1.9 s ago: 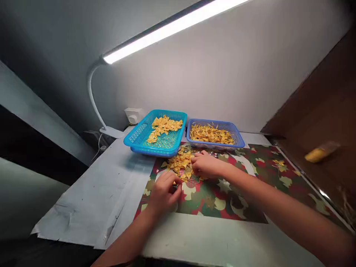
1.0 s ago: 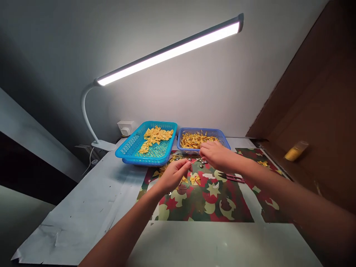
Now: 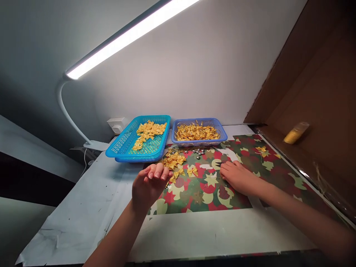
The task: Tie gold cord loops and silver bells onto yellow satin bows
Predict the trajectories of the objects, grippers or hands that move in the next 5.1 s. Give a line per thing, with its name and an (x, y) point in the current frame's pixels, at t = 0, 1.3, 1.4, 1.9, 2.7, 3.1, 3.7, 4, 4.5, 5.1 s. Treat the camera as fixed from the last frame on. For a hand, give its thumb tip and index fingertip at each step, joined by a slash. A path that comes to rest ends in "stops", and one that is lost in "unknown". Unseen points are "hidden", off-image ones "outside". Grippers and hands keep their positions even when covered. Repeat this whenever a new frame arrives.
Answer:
left hand: (151, 167)/(148, 183) (194, 173)/(201, 188) (194, 173)/(198, 181) (194, 169)/(197, 175) (201, 180)/(200, 186) (199, 178)/(196, 185) (197, 183)/(194, 189) (199, 180)/(194, 186) stops
right hand: (225, 173)/(225, 180) (202, 175)/(202, 180) (204, 174)/(204, 180) (204, 181)/(202, 185) (201, 181)/(201, 183) (202, 182)/(205, 185) (201, 180)/(205, 185) (201, 180)/(205, 185) (201, 183)/(204, 186) (199, 182)/(200, 184)

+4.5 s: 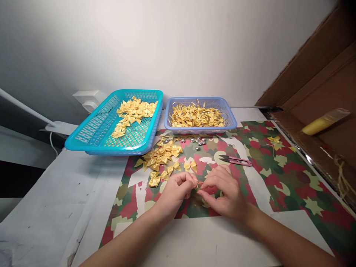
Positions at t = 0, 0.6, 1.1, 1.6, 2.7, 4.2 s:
left hand: (198, 183)/(190, 191) (197, 185)/(191, 190) (200, 183)/(194, 191) (196, 175)/(193, 184) (203, 183)/(200, 192) (197, 179)/(192, 188)
right hand: (201, 187)/(205, 192) (199, 186)/(200, 189) (203, 184)/(202, 190) (205, 180)/(208, 187) (201, 181)/(206, 193) (205, 182)/(210, 194)

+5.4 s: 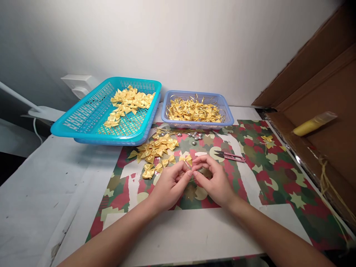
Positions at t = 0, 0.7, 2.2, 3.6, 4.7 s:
left hand: (194, 171)/(188, 181) (191, 171)/(186, 180) (188, 170)/(188, 163) (193, 164)/(195, 165) (200, 178)/(200, 178)
right hand: (194, 172)/(193, 165) (202, 172)/(202, 166) (204, 165)/(206, 162) (197, 169)/(201, 170) (200, 167)/(204, 168)

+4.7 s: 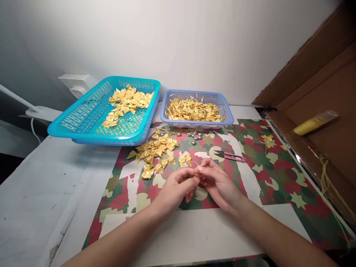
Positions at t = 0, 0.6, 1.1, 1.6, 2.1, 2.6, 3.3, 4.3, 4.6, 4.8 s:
pink-handled thread snips: (229, 156) (229, 156) (229, 156) (229, 156) (229, 156) (229, 156) (229, 156) (220, 153) (198, 178) (198, 176)
thin gold cord: (197, 167) (196, 167) (194, 172) (185, 178) (190, 174) (194, 176) (199, 175) (189, 177) (188, 176) (189, 174)
left hand: (200, 178)/(200, 178) (202, 176)/(200, 181) (197, 168)/(196, 172) (187, 158)/(188, 166) (193, 163)/(193, 171) (190, 172)/(187, 180) (199, 185)/(190, 201) (184, 166)/(186, 179) (187, 168)/(188, 181) (190, 170)/(190, 185)
right hand: (200, 168)/(204, 168) (198, 167)/(203, 169) (194, 173)/(201, 173) (194, 176)/(200, 175) (191, 178)/(186, 184) (201, 184)/(205, 192) (202, 189)/(205, 200) (222, 154)/(219, 161) (199, 175)/(197, 191) (199, 173)/(200, 189)

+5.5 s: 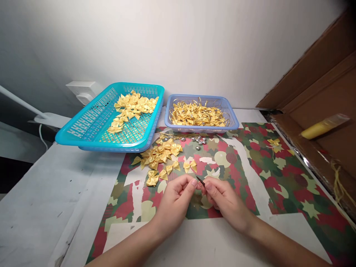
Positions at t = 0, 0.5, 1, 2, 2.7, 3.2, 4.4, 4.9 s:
pink-handled thread snips: (204, 184) (230, 154) (237, 159) stops
thin gold cord: (198, 185) (195, 193) (199, 213) (216, 198) stops
yellow satin bow: (190, 166) (190, 166) (190, 166) (190, 166) (191, 169) (193, 171) (207, 196) (209, 195)
left hand: (198, 178)/(198, 194) (209, 214)/(209, 229) outside (186, 167)/(188, 165) (196, 175)/(188, 168) (197, 175)/(190, 172) (211, 202)/(209, 199) (210, 200)/(207, 198)
right hand: (204, 181)/(210, 199) (225, 154)/(228, 156) (199, 214)/(188, 235) (242, 163)/(230, 143) (222, 189)/(206, 181) (219, 183)/(227, 200) (204, 200)/(205, 213) (199, 200)/(200, 200)

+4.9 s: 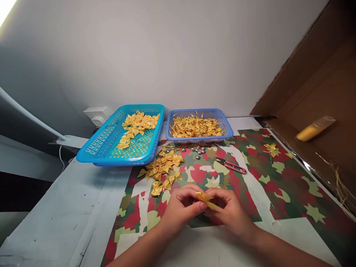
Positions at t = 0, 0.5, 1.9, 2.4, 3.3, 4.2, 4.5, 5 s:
yellow satin bow: (207, 201) (204, 200) (198, 193) (203, 202) (203, 194) (204, 198) stops
left hand: (208, 205)/(206, 204) (207, 205)/(204, 206) (199, 196)/(201, 187) (207, 204)/(208, 195) (203, 199)/(199, 191) (205, 201)/(204, 189) stops
right hand: (199, 206)/(201, 206) (202, 201)/(205, 205) (210, 191)/(212, 194) (208, 194)/(209, 198) (207, 198)/(207, 206) stops

